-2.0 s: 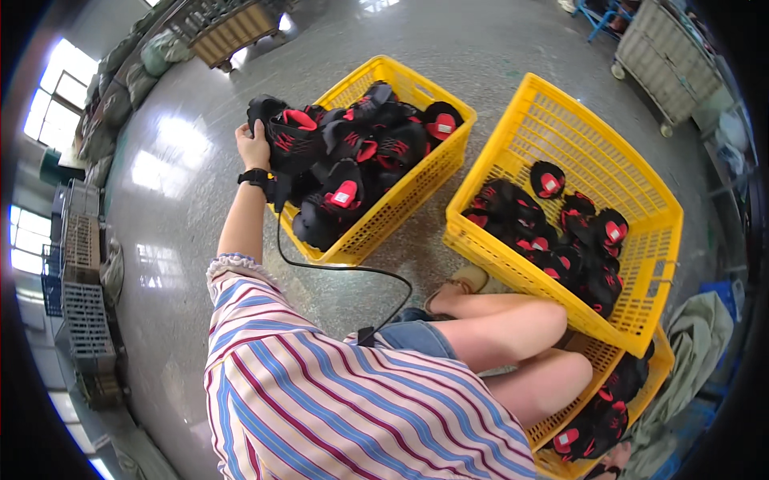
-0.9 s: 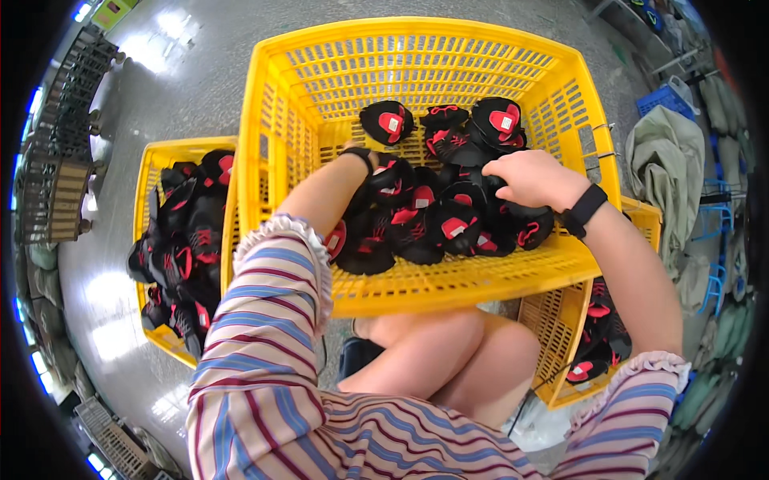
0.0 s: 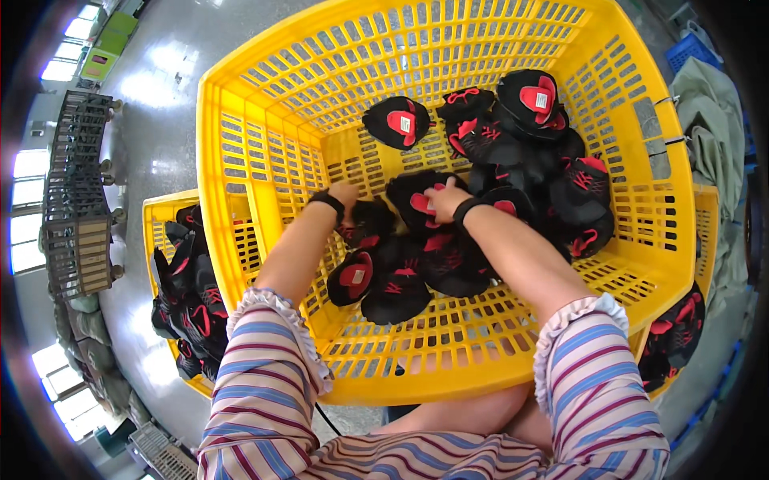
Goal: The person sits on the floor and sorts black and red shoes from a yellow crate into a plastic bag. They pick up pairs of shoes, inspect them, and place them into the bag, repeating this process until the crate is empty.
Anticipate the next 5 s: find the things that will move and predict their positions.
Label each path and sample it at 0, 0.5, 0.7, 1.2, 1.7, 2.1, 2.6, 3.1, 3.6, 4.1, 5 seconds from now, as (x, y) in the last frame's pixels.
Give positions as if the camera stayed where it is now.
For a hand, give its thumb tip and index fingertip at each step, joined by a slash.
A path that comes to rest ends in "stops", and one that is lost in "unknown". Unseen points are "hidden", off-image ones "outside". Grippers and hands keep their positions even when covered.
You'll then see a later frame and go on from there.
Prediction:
black and red shoe upper: (367, 222) (390, 234) (443, 309) outside outside outside outside outside outside outside outside
bunch of black and red shoe uppers: (421, 200) (438, 188) (550, 148) hidden hidden outside outside outside hidden outside outside
left hand: (354, 216)/(366, 197) (382, 217)/(390, 209) (384, 264)/(409, 265) outside outside outside outside unknown
right hand: (436, 212)/(432, 196) (447, 193)/(438, 178) (505, 184)/(487, 137) unknown

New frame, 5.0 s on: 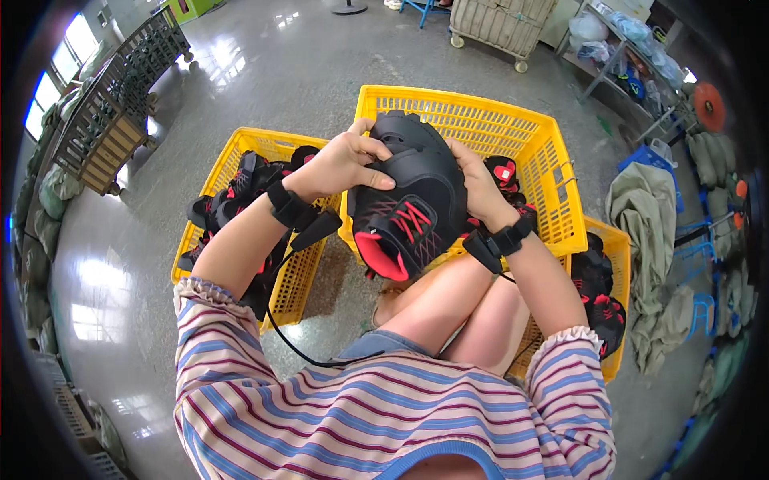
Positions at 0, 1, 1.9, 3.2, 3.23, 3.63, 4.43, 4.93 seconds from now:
black and red shoe upper: (406, 198) (253, 171) (278, 155) hidden hidden hidden hidden hidden
bunch of black and red shoe uppers: (415, 186) (655, 289) (598, 333) (606, 326) stops
left hand: (391, 187)/(394, 166) (254, 185)/(255, 176) (308, 156)/(309, 142) (412, 258)/(415, 241) (412, 257)/(414, 241) (416, 254)/(418, 238) (420, 253)/(422, 237) (411, 244)/(405, 237)
right hand: (441, 161)/(428, 144) (662, 295)/(662, 294) (584, 355)/(593, 339) (554, 264)/(567, 242) (552, 261)/(564, 241) (553, 255)/(564, 245) (552, 254)/(562, 244) (543, 266)/(556, 247)

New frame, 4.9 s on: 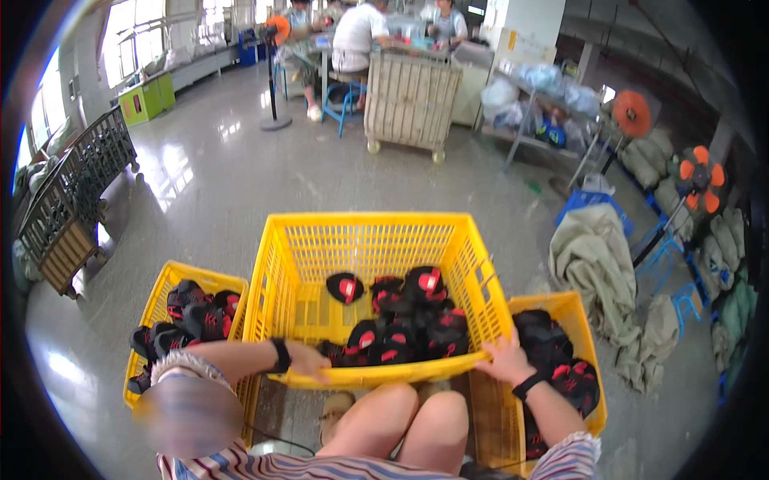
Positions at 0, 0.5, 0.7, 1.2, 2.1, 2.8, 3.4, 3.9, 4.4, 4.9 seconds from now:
large yellow plastic crate: (375, 300) (381, 315) (388, 317) (394, 322) (386, 313) (381, 303) stops
stack of black and red shoe uppers: hidden hidden hidden (413, 328) (392, 323) (393, 261) (348, 275) (316, 258) (448, 314) (547, 365)
left hand: (328, 377)/(324, 370) (372, 344)/(393, 318) (404, 337)/(422, 302) (407, 342)/(422, 325) (374, 337)/(398, 336) (381, 277)/(383, 254) (314, 286)/(332, 280) (294, 299)/(308, 287) (410, 327)/(424, 314) (370, 324)/(369, 316)
right hand: (478, 368)/(489, 345) (497, 336)/(501, 330) (501, 339)/(502, 334) (503, 339)/(503, 335) (504, 342)/(504, 340) (503, 335)/(506, 336) (379, 337)/(388, 329) (373, 342)/(368, 335) (463, 341)/(476, 317) (553, 366)/(567, 357)

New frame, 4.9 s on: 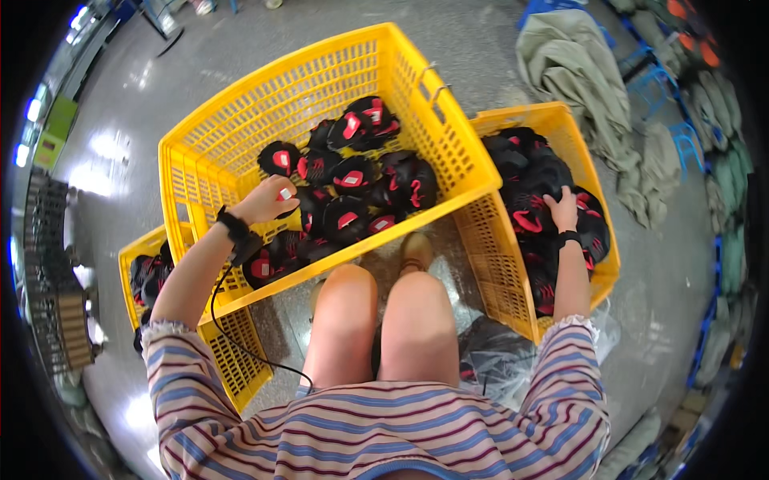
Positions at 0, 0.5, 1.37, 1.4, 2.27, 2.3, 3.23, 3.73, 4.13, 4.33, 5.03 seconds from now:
pair of black and red shoe uppers: (404, 182) (420, 185) (335, 128) (329, 128) (268, 148) (272, 149) (194, 360) hidden hidden hidden hidden
black and red shoe upper: hidden hidden hidden hidden hidden hidden (301, 213) (301, 213) (323, 201) (316, 198) (275, 182)
left hand: (297, 203)/(294, 192) (403, 205)/(433, 171) (311, 145)/(329, 134) (297, 145)/(317, 132) (223, 235)/(236, 222) (214, 238)/(227, 226) (179, 364)/(175, 376) (285, 209)/(279, 182) (330, 219)/(322, 195) (310, 212)/(310, 188) (268, 201)/(262, 168)
right hand: (549, 193)/(564, 182) (552, 195)/(567, 157) (346, 152)/(371, 113) (335, 153)/(360, 116) (256, 208)/(255, 165) (256, 205)/(256, 160) (597, 287)/(594, 293) (544, 186)/(543, 167) (426, 211)/(406, 189) (373, 185)/(361, 183) (363, 185)/(361, 177)

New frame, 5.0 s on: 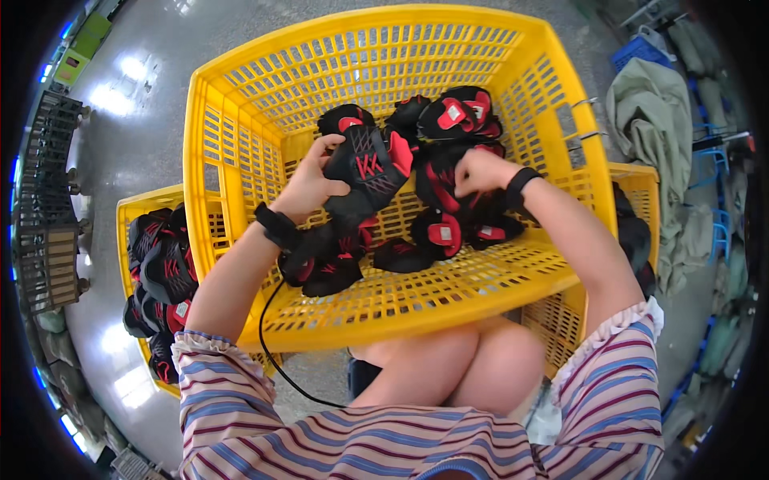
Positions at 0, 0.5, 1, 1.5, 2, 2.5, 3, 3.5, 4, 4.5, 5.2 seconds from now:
black and red shoe upper: (367, 168) (341, 249) (238, 394) (246, 400) (220, 342) (95, 312) (145, 261) hidden hidden hidden hidden
black and red shoe upper: (445, 178) (494, 183) (543, 217) (380, 188) (327, 286) (122, 269) (154, 252) hidden hidden hidden hidden
black and red shoe upper: hidden hidden hidden hidden hidden (337, 239) (337, 239) (337, 239) (352, 240) (355, 239) (359, 246)
bunch of black and red shoe uppers: hidden hidden hidden hidden hidden hidden (402, 254) (402, 254) (402, 254) (402, 254) (450, 138)
left hand: (349, 191)/(346, 140) (326, 266)/(296, 144) (230, 345)/(193, 246) (224, 360)/(190, 197) (205, 358)/(193, 317) (96, 311)/(98, 309) (173, 254)/(153, 248) (256, 179)/(260, 141) (349, 259)/(336, 216) (327, 256)/(352, 217) (338, 195)/(380, 162)
right hand: (463, 198)/(459, 185) (492, 235)/(485, 179) (637, 284)/(628, 192) (457, 259)/(386, 219) (370, 293)/(364, 238) (418, 310)/(403, 259) (623, 285)/(618, 282) (578, 215)/(576, 210) (532, 246)/(525, 235) (449, 217)/(444, 209) (485, 219)/(491, 158)

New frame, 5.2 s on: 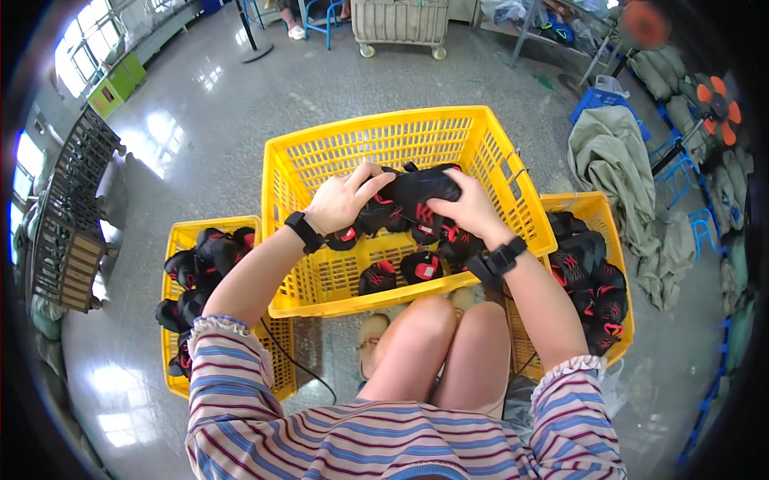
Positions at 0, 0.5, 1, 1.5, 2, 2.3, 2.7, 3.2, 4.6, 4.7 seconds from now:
large yellow plastic crate: (402, 214) (402, 214) (402, 214) (402, 214) (402, 214) (402, 214) (402, 214) (402, 214) (402, 214) (429, 199)
black and red shoe upper: (379, 204) (358, 167) (400, 206) (321, 225) (388, 239) (412, 230) (490, 236) (546, 241) hidden hidden
bunch of black and red shoe uppers: (427, 192) (435, 216) (499, 204) (513, 208) (487, 253) (497, 240) (523, 262) (580, 264) (573, 238) (573, 238)
left hand: (369, 195)/(386, 179) (329, 192)/(333, 184) (338, 240)/(354, 236) (318, 264)/(328, 261) (347, 295)/(355, 312) (371, 277)/(384, 292) (421, 259)/(434, 264) (500, 257)/(519, 281) (430, 221)/(446, 188) (454, 225)/(460, 190)
right hand: (431, 204)/(433, 180) (455, 247)/(457, 232) (536, 209)/(491, 186) (509, 241)/(522, 210) (470, 217)/(439, 187) (504, 226)/(475, 193) (539, 235)/(511, 197) (584, 265)/(577, 247) (561, 266)/(556, 227) (533, 277)/(521, 242)

